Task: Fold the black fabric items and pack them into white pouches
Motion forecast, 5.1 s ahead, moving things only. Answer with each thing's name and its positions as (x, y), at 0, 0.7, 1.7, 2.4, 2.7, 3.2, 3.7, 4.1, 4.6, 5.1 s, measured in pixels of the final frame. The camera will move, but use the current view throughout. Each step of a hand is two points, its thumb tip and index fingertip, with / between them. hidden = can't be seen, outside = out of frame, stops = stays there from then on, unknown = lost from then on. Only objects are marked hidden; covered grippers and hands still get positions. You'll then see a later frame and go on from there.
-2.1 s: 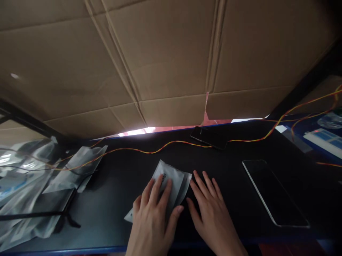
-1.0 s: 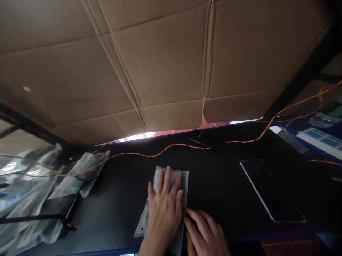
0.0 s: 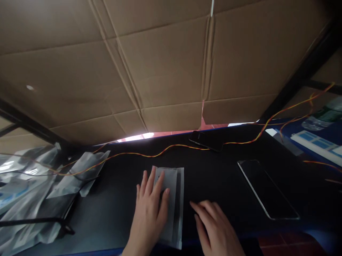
white translucent zip pouch: (165, 206) (168, 205) (101, 199) stops
black fabric item: hidden (178, 202) (201, 194) (194, 203) (191, 202) (181, 198) (179, 195) (183, 200) (184, 201) (181, 201)
left hand: (164, 191)/(166, 172) (167, 209)/(168, 186) unknown
right hand: (199, 218)/(187, 206) (183, 202)/(172, 177) (194, 196)/(192, 184) (225, 194)/(226, 181) (227, 189)/(227, 188) (210, 181)/(206, 180) (201, 179)/(193, 171) (208, 233)/(206, 231) (197, 187)/(202, 164) (195, 179)/(193, 160)

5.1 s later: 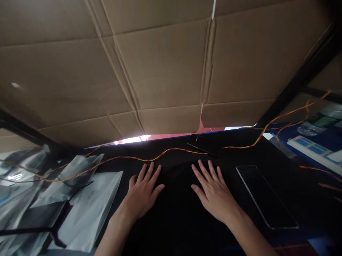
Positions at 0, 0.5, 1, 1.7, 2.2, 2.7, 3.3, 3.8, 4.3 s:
black fabric item: (177, 208) (178, 208) (187, 219) (182, 217) (184, 211) (188, 208) stops
left hand: (159, 183)/(161, 166) (146, 171)/(153, 165) (146, 222)/(156, 212) (136, 234)/(151, 220) (166, 220)/(179, 200) (152, 221)/(160, 199) (151, 218)/(157, 197) (168, 221)/(184, 205) (191, 212)/(193, 189)
right hand: (192, 184)/(191, 165) (203, 163)/(198, 160) (223, 194)/(213, 192) (207, 218)/(202, 215) (194, 207)/(189, 195) (228, 192)/(235, 182) (230, 179)/(235, 179) (223, 179)/(232, 166) (224, 177)/(220, 164)

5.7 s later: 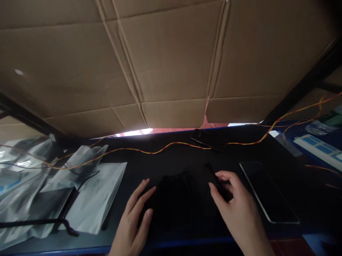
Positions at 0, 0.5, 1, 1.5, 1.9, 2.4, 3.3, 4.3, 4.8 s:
white translucent zip pouch: (96, 197) (96, 197) (96, 197) (96, 197) (100, 197) (151, 196) (145, 201) (151, 208) (152, 211)
black fabric item: (182, 203) (174, 203) (182, 201) (182, 200) (183, 200) (183, 200) (188, 215) (180, 207) (179, 213)
left hand: (149, 207)/(155, 189) (159, 209)/(164, 188) (176, 203)/(180, 179) (174, 202)/(178, 180) (117, 199)/(117, 189) (156, 202)/(153, 216) (149, 196)/(152, 202) (165, 206)/(167, 213) (168, 229)/(172, 189)
right hand: (211, 182)/(214, 177) (185, 199)/(174, 186) (194, 195)/(187, 175) (187, 200)/(184, 177) (205, 199)/(201, 180) (171, 207)/(160, 201) (180, 246)/(174, 222) (163, 215)/(155, 198) (158, 231)/(151, 221)

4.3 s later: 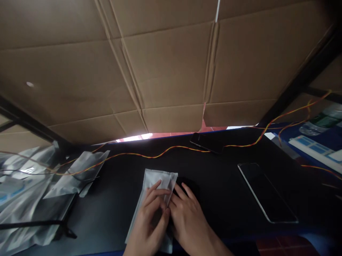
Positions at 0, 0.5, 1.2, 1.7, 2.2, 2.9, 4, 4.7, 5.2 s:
white translucent zip pouch: (153, 210) (154, 212) (166, 214) (164, 219) (166, 219) (174, 215) (174, 209) (172, 205) (174, 214)
black fabric item: (182, 210) (181, 216) (194, 216) (192, 218) (189, 217) (186, 216) hidden hidden hidden
left hand: (167, 208)/(168, 215) (170, 231)/(173, 191) (180, 226)/(176, 190) (183, 217)/(179, 188) (189, 222)/(180, 190) (189, 241)/(184, 198) (192, 244)/(188, 190) (180, 232)/(186, 238) (184, 244)/(197, 251)
right hand: (165, 217)/(157, 202) (160, 234)/(154, 224) (189, 194)/(190, 185) (187, 198)/(188, 185) (190, 202)/(186, 193) (189, 198)/(190, 180) (205, 210)/(192, 195) (205, 239)/(191, 243) (206, 215)/(191, 213)

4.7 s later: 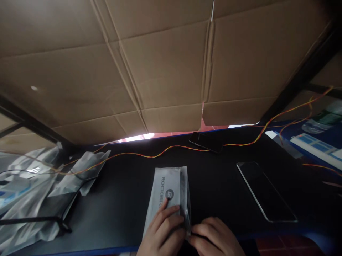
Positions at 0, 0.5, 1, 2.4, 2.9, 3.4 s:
white translucent zip pouch: (168, 203) (170, 212) (176, 215) (105, 198) (106, 197) hidden
left hand: (177, 229)/(183, 235) (181, 241)/(194, 248) (191, 237)/(186, 211) (177, 198)/(180, 178) (126, 194)/(127, 178) unknown
right hand: (201, 237)/(188, 240) (203, 213)/(189, 211) (199, 187)/(192, 184) (193, 203)/(188, 180) stops

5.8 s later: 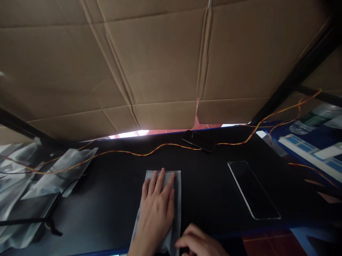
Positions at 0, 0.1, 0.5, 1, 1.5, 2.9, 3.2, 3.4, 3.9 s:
white translucent zip pouch: (159, 212) (159, 213) (157, 214) (145, 209) (89, 203) (86, 204) stops
black fabric item: hidden hidden (178, 209) (171, 205) (189, 195) (186, 200) (176, 202) (177, 200) (170, 199)
left hand: (168, 190)/(174, 173) (168, 190)/(174, 174) (163, 195)/(169, 176) (153, 193)/(153, 173) (109, 190)/(113, 178) unknown

